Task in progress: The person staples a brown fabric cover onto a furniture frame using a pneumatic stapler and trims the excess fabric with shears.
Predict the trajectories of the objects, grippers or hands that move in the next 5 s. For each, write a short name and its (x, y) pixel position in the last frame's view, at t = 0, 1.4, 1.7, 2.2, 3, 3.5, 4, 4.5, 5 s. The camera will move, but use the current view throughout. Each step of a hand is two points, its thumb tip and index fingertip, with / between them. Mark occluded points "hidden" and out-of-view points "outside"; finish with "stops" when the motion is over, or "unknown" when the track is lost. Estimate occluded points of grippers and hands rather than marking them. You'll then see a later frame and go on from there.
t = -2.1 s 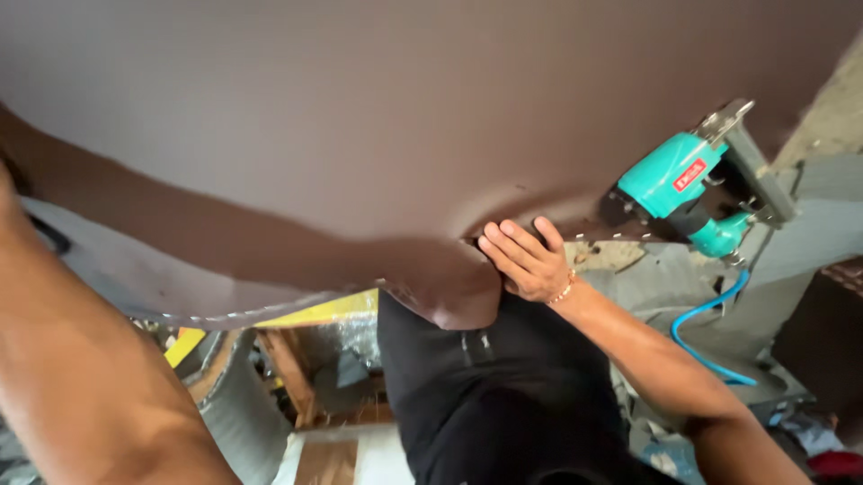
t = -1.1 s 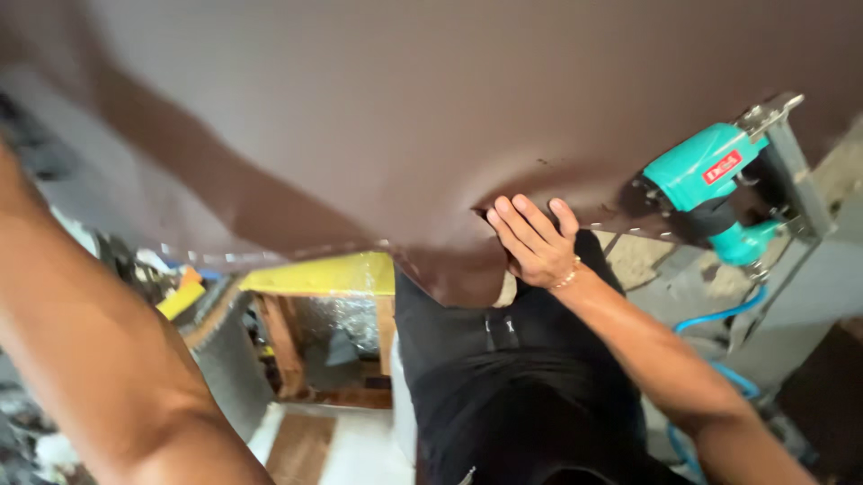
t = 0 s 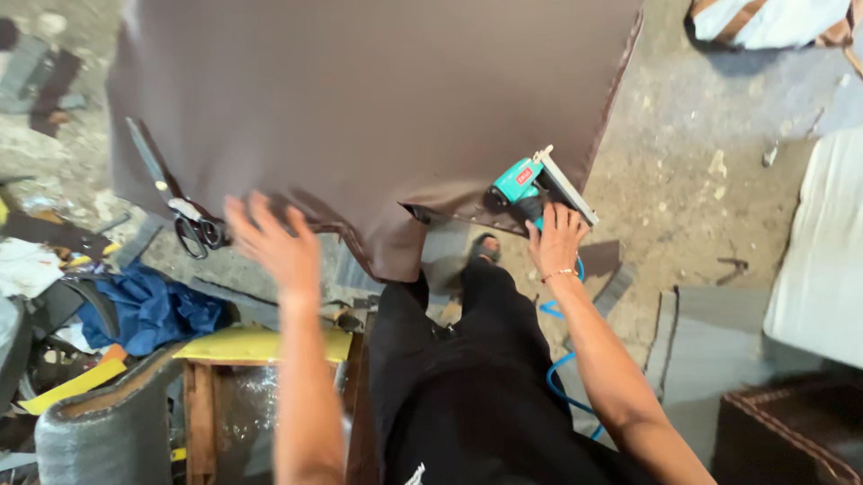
teal pneumatic stapler: (534, 189) (304, 201) (306, 193) stops
black-handled shears: (173, 199) (173, 199) (173, 199) (167, 204) (391, 347) (402, 309) (436, 293) (455, 273) (481, 314)
brown fabric cover: (371, 115) (371, 115) (371, 115) (397, 159) (415, 170) (388, 167) (414, 156) (449, 144) (441, 110)
small brown fabric offcut: hidden hidden hidden hidden hidden hidden hidden (466, 256) (541, 265)
left hand: (290, 207)/(255, 191) (333, 226)/(305, 214) (268, 204)/(243, 204) (213, 222)/(180, 236) (388, 390)/(382, 377) (398, 346)/(399, 334) (453, 327)/(448, 317) (479, 297)/(473, 288) (503, 336)/(498, 327)
right hand: (528, 223)/(548, 201) (556, 277)/(549, 264) (433, 247)/(441, 214) (428, 252)/(444, 238) (453, 263)/(452, 249) (453, 265)/(458, 252) (455, 264)/(462, 250) (459, 255)/(460, 240) (559, 263)/(551, 258)

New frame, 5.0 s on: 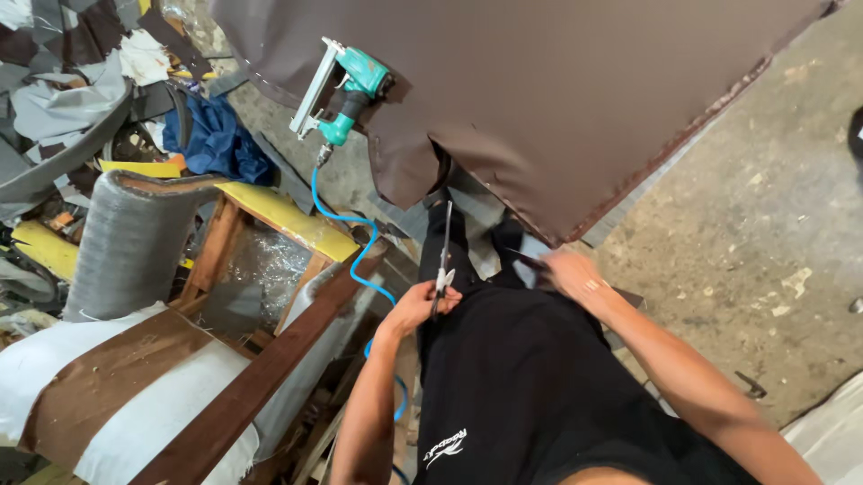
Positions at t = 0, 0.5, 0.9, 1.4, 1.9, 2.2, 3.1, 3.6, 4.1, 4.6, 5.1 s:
black-handled shears: (444, 267) (248, 53) (269, 58) hidden hidden hidden hidden hidden hidden (259, 34) (259, 34)
brown fabric cover: (519, 88) (519, 88) (519, 88) (519, 88) (481, 75) (480, 73) (479, 84) (495, 61) (509, 64) (511, 88) (466, 104)
left hand: (454, 297)/(456, 289) (290, 96)/(265, 99) (295, 91)/(273, 81) (455, 152)/(443, 150) (449, 146)/(439, 149) (447, 146)/(443, 150) (449, 148)/(439, 149) (457, 149)/(442, 141) (462, 150)/(453, 144) (404, 117)/(396, 108) (425, 115)/(411, 92)
right hand: (548, 270)/(544, 262) (608, 261)/(630, 252) (500, 182)/(503, 172) (455, 122)/(437, 118) (447, 125)/(435, 137) (436, 133)/(430, 138) (434, 132)/(432, 134) (437, 119)/(429, 112) (454, 140)/(436, 132) (448, 141)/(436, 133) (447, 141)/(438, 128)

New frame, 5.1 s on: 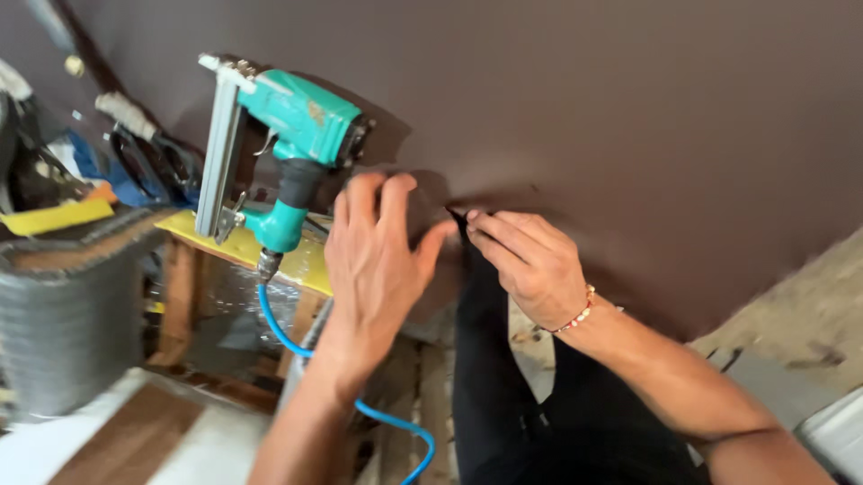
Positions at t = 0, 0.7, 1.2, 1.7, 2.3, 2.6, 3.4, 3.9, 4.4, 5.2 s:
teal pneumatic stapler: (286, 145) (286, 145) (286, 145) (286, 145) (281, 128) (277, 188) (420, 298) (411, 329) (450, 321) (450, 344)
brown fabric cover: (499, 135) (470, 144) (467, 142) (467, 146) (451, 153) stops
left hand: (448, 217)/(417, 182) (432, 237)/(436, 211) (440, 221)/(440, 218) (453, 249)/(448, 204) (337, 174)/(251, 120) (315, 235)/(270, 189) (425, 340)/(419, 301) (446, 364)/(428, 338) (467, 358)/(453, 311) (459, 382)/(448, 324)
right hand: (489, 244)/(473, 230) (492, 253)/(479, 231) (502, 249)/(484, 228) (499, 247)/(484, 218) (492, 229)/(484, 199) (481, 228)/(505, 168) (496, 229)/(536, 157) (528, 241)/(547, 197) (526, 251)/(521, 232) (535, 253)/(542, 239)

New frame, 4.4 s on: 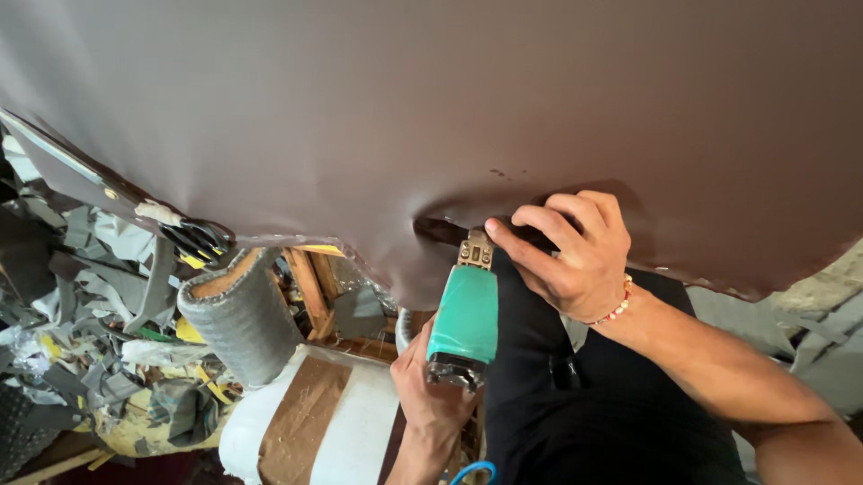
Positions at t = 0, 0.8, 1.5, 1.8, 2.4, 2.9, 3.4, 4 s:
teal pneumatic stapler: (464, 313) (470, 334) (493, 320) (456, 345) (235, 289) (419, 303) (525, 280) outside
left hand: (481, 349)/(457, 307) (480, 372)/(456, 320) (494, 352)/(475, 301) (460, 358)/(430, 327) (256, 341)/(191, 326) (433, 318)/(417, 321) (498, 310)/(482, 308) (411, 331)/(400, 320)
right hand: (510, 237)/(488, 227) (518, 239)/(513, 229) (539, 237)/(535, 230) (537, 248)/(541, 235) (547, 318)/(538, 284) (691, 384)/(713, 348) (751, 386)/(788, 347) (795, 261)/outside

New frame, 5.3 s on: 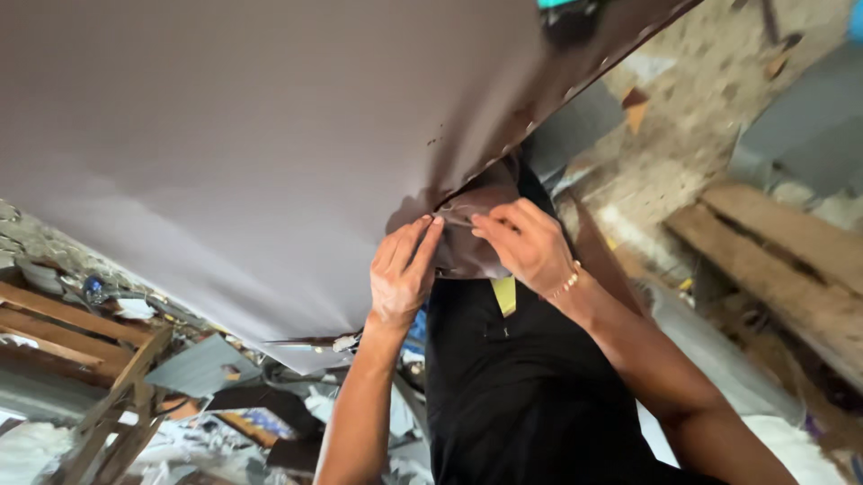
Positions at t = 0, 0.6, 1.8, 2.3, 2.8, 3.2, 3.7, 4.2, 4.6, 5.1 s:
brown fabric cover: (297, 148) (333, 130) (358, 96) (361, 95) (355, 102) (349, 106) (336, 118) (338, 138) (334, 154) (320, 176)
left hand: (426, 249)/(438, 220) (437, 217)/(438, 203) (431, 224)/(439, 198) (425, 211)/(436, 200) (434, 204)/(430, 195) (436, 223)/(435, 206) (435, 229)/(433, 205) (429, 233)/(430, 206) (406, 217)/(402, 202) (409, 208)/(402, 198)
right hand: (477, 234)/(475, 217) (453, 217)/(457, 209) (451, 217)/(457, 199) (451, 203)/(458, 195) (449, 205)/(456, 197) (449, 208)/(457, 195) (450, 210)/(457, 198) (455, 212)/(464, 202) (444, 200)/(431, 190) (441, 199)/(423, 189)

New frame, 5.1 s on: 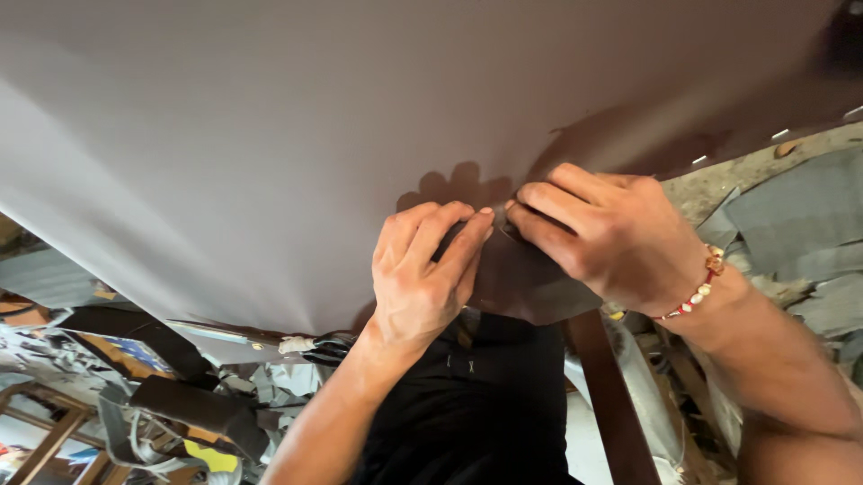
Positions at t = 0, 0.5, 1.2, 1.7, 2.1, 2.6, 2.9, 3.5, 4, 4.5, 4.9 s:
brown fabric cover: (384, 141) (390, 146) (413, 148) (413, 144) (406, 143) (406, 140) (406, 137) (404, 142) (399, 130) (351, 137) (349, 154)
left hand: (482, 225)/(486, 210) (493, 229)/(489, 213) (505, 228)/(499, 227) (495, 252)/(501, 221) (482, 257)/(495, 221) (478, 255)/(491, 221) (475, 252)/(489, 220) (479, 258)/(489, 234) (474, 257)/(495, 213) (463, 263)/(486, 221) (469, 267)/(484, 228)
right hand: (540, 229)/(517, 206) (530, 220)/(514, 212) (543, 230)/(529, 208) (547, 233)/(530, 216) (560, 221)/(543, 209) (554, 224)/(528, 209) (547, 217)/(517, 208) (543, 216)/(516, 210) (532, 217)/(519, 212) outside outside

